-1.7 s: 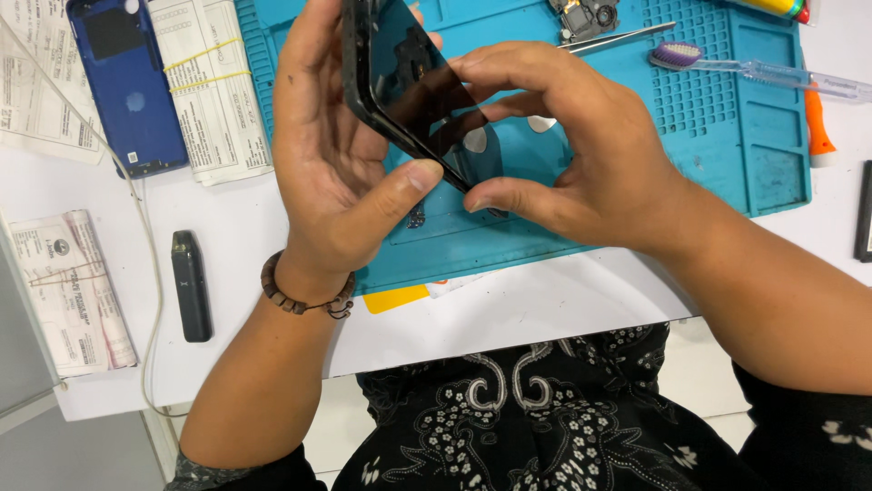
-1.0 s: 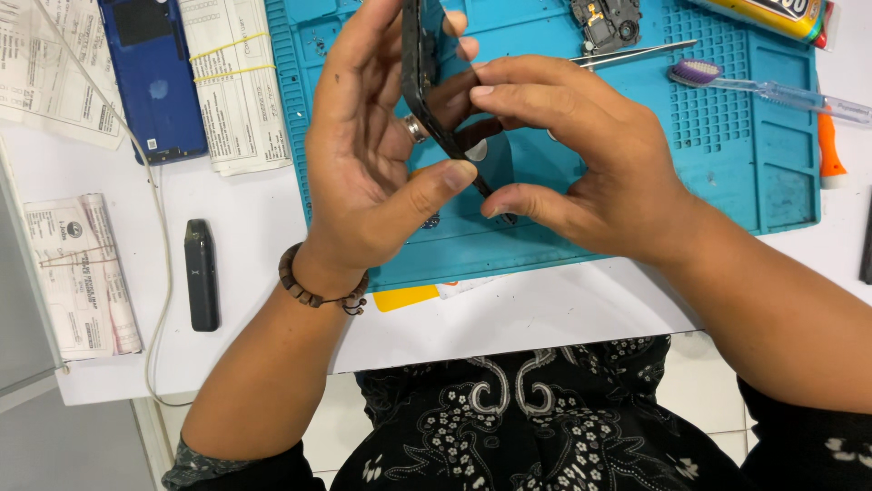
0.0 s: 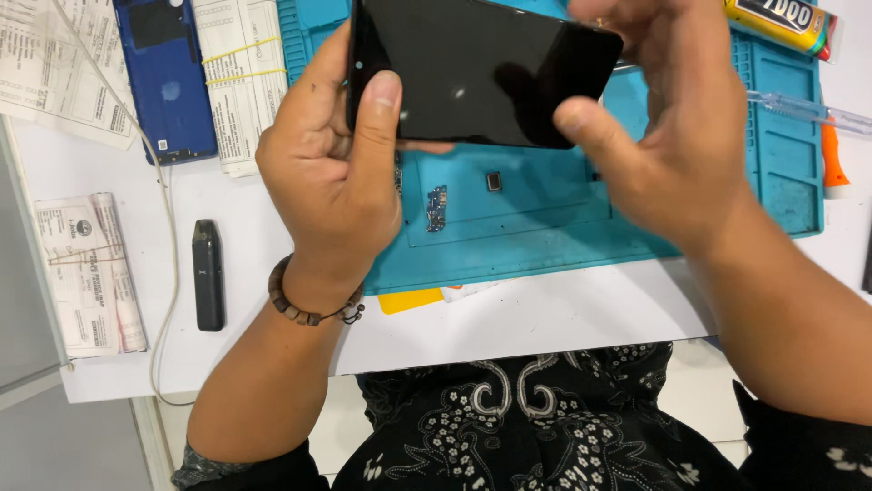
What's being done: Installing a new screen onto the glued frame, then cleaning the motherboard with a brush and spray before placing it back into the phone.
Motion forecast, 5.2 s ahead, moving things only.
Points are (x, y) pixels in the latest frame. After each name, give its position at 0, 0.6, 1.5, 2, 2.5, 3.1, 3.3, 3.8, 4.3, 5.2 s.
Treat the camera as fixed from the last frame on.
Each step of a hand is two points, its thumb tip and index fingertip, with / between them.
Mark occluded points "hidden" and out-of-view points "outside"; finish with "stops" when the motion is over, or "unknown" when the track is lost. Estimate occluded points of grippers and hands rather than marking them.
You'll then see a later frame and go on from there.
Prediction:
black phone frame with screen: (480, 71) (490, 85) (488, 91) (496, 93) (495, 94) (487, 78) (486, 75) (483, 82) (485, 49) (358, 74)
left hand: (385, 91)/(359, 23) (408, 99)/(391, 33) (416, 97)/(397, 54) (426, 102)/(415, 82) (429, 99)/(418, 78) (426, 95)/(414, 44) (439, 120)/(415, 37) (443, 117)/(412, 44) (429, 88)/outside (364, 77)/(348, 34)
right hand: (569, 106)/(602, 16) (574, 90)/(592, 66) (603, 68)/(613, 46) (608, 62)/(615, 47) (599, 67)/(608, 53) (593, 83)/outside (589, 81)/(625, 89) (570, 114)/(616, 105) (575, 87)/(617, 41) (505, 189)/(500, 148)

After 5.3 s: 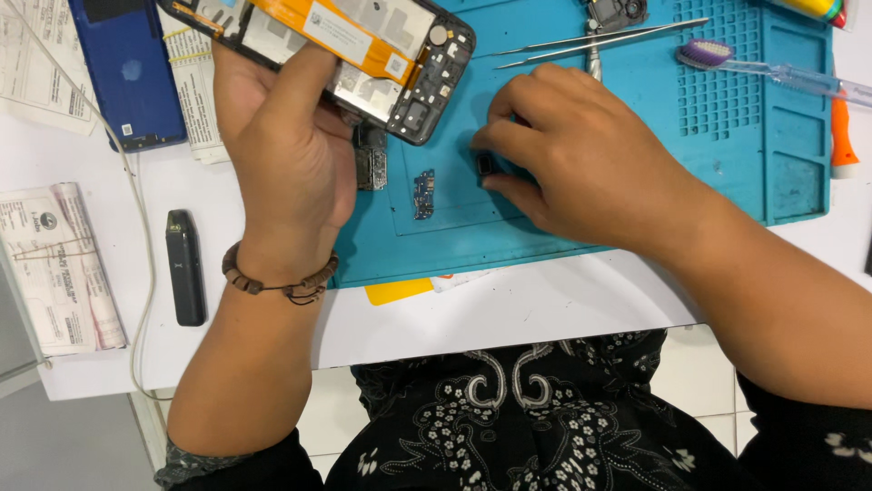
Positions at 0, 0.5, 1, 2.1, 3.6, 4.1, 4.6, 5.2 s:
black phone frame with screen: (322, 44) (340, 49) (390, 46) (390, 49) (393, 56) (393, 51) (390, 55) (391, 62)
small rectangular speaker module: (484, 164) (527, 105) (515, 114) (528, 105) (506, 106) (502, 105) (505, 105) hidden
left hand: (332, 52)/(300, 14) (356, 53)/(317, 22) (411, 87)/(365, 25) (417, 91)/(363, 32) (431, 100)/(375, 42) (431, 101)/(375, 40) (430, 106)/(355, 35) (434, 114)/(365, 50)
right hand: (490, 189)/(481, 151) (524, 106)/(545, 108) (499, 131)/(535, 122) (509, 120)/(545, 105) (514, 99)/(518, 110) (501, 106)/(503, 100) (515, 103)/(509, 100) (517, 115)/(538, 101)

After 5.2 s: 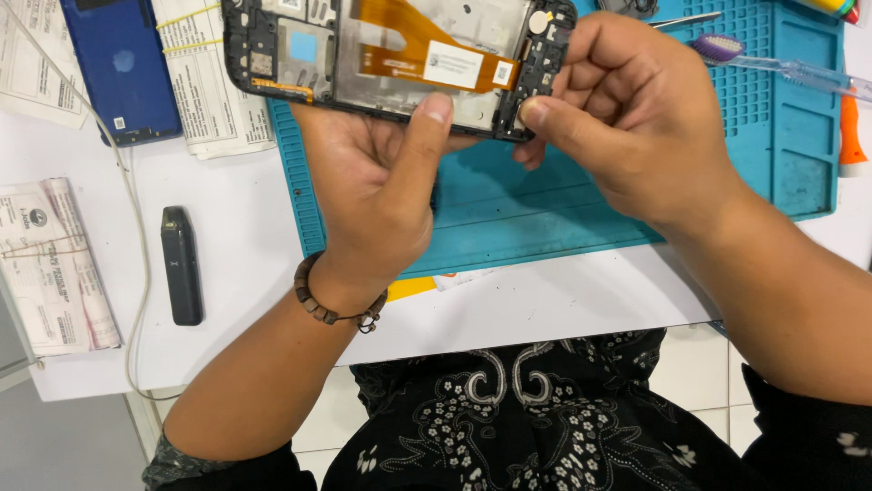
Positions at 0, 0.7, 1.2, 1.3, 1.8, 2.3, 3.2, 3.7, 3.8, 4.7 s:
black phone frame with screen: (395, 55) (497, 122) (333, 79) (321, 73) (328, 74) (467, 133) (507, 176) (510, 177) (511, 178) (505, 189)
small blue charging board: (430, 193) (430, 193) (430, 193) (430, 193) (488, 140) (577, 31) (521, 94) (513, 96) (513, 95) (501, 117)
left hand: (440, 110)/(368, 42) (426, 127)/(459, 49) (317, 62)/(302, 15) (298, 48)/(280, 10) (299, 61)/outside (454, 123)/(453, 59) (497, 135)/(508, 78) (499, 139)/(508, 82) (500, 139)/(509, 84) (479, 131)/(494, 121)
right hand: (525, 112)/(546, 97) (613, 34)/(631, 50) (454, 186)/(447, 142) (425, 222)/(422, 149) (476, 156)/(499, 149) (573, 64)/(600, 32) (538, 77)/(542, 87) (534, 76)/(535, 90) (539, 74)/(536, 90) (522, 108)/(530, 73)

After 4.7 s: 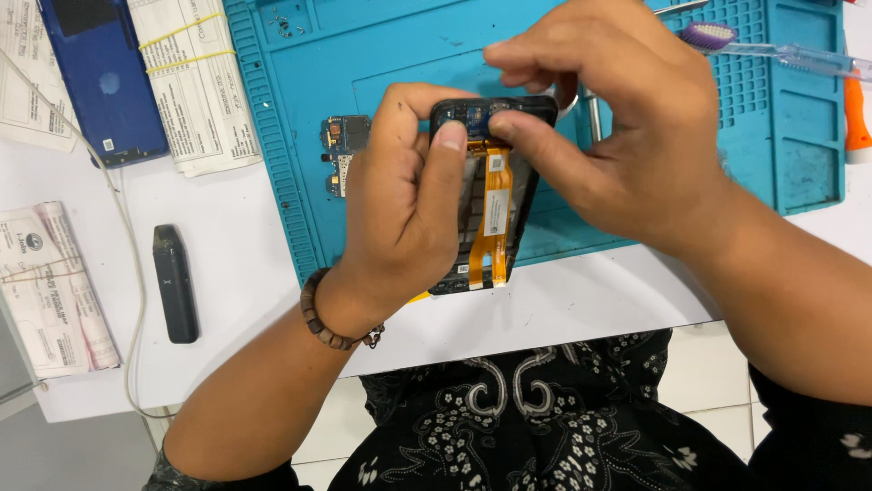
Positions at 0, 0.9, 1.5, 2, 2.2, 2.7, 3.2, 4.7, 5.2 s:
black phone frame with screen: (484, 194) (482, 200) (489, 193) (487, 195) (486, 196) (485, 196) (480, 196) (528, 122) (276, 71)
small rectangular speaker module: hidden hidden hidden hidden hidden hidden hidden (432, 212) (289, 173)
small blue charging board: (474, 120) (473, 123) (479, 122) (474, 127) (473, 129) (472, 130) (469, 122) (472, 234) (337, 167)
left hand: (452, 135)/(470, 124) (461, 134)/(465, 139) (483, 158)/(485, 121) (477, 153)/(478, 125) (473, 149)/(478, 128) (473, 149)/(473, 131) (470, 143)/(472, 126) (461, 129)/(495, 102) (245, 56)/(211, 2)
right hand: (496, 109)/(501, 72) (505, 120)/(498, 107) (506, 120)/(508, 110) (502, 125)/(509, 110) (504, 125)/(505, 115) (502, 127)/(504, 117) (497, 128)/(496, 108) outside (495, 95)/(491, 69)

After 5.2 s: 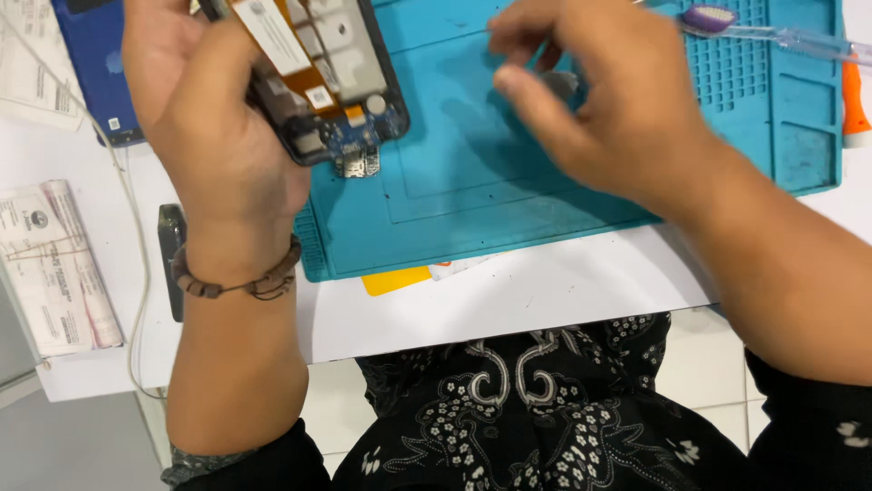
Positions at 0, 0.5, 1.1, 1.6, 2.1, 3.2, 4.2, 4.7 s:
black phone frame with screen: (302, 41) (308, 48) (342, 33) (456, 86) (466, 103) (496, 119) (505, 124) (505, 125)
small rectangular speaker module: (309, 142) (291, 114) (360, 164) (464, 198) (473, 210) hidden hidden hidden
small blue charging board: (357, 135) (345, 87) (405, 141) (502, 198) (507, 210) (531, 205) (524, 216) (526, 213)
phone motherboard: (357, 162) (332, 159) outside outside outside (539, 18) (516, 56) (513, 58)
left hand: (273, 26)/outside (228, 16)/(214, 55) (326, 29)/outside (480, 110)/(436, 22) (501, 132)/(448, 44) (519, 139)/(466, 35) (508, 131)/(477, 42) (499, 128)/(477, 44)
right hand: (507, 78)/(504, 51) (378, 185)/(397, 116) outside outside outside (588, 28)/outside (565, 57)/(574, 43) (557, 59)/(574, 44)

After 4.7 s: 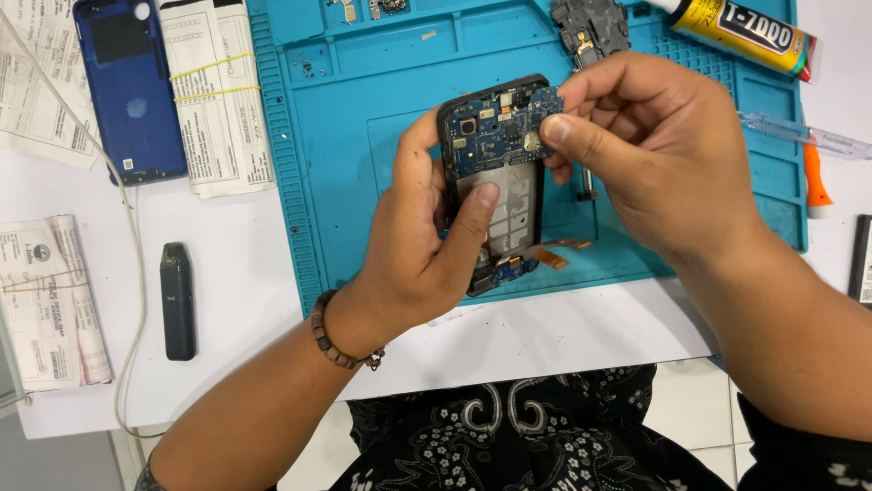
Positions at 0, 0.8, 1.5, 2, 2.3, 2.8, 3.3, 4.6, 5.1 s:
black phone frame with screen: (496, 187) (433, 161) (439, 257) (462, 264) stops
small blue charging board: (515, 269) (442, 268) (381, 315) (395, 311) stops
phone motherboard: (504, 128) (514, 147) (510, 153) stops
yellow T-7000 glue tube: (743, 30) (743, 30) (761, 34) (754, 35) stops
clear toothbrush with purple head: (782, 130) (782, 130) (782, 130) (752, 131) outside (539, 154) (470, 92) (485, 112) (481, 104)
left hand: (490, 199)/(471, 118) (427, 143)/(401, 45) (466, 249)/(500, 188) (488, 260)/(500, 214) (499, 228)/(537, 204) (521, 214)/(549, 168) (461, 157)/(495, 107) (455, 172)/(498, 138) (462, 167)/(493, 129)
right hand: (545, 131)/(561, 119) (551, 133)/(555, 127) (710, 44)/(710, 47) (759, 132)/(773, 128) (853, 210)/outside unknown

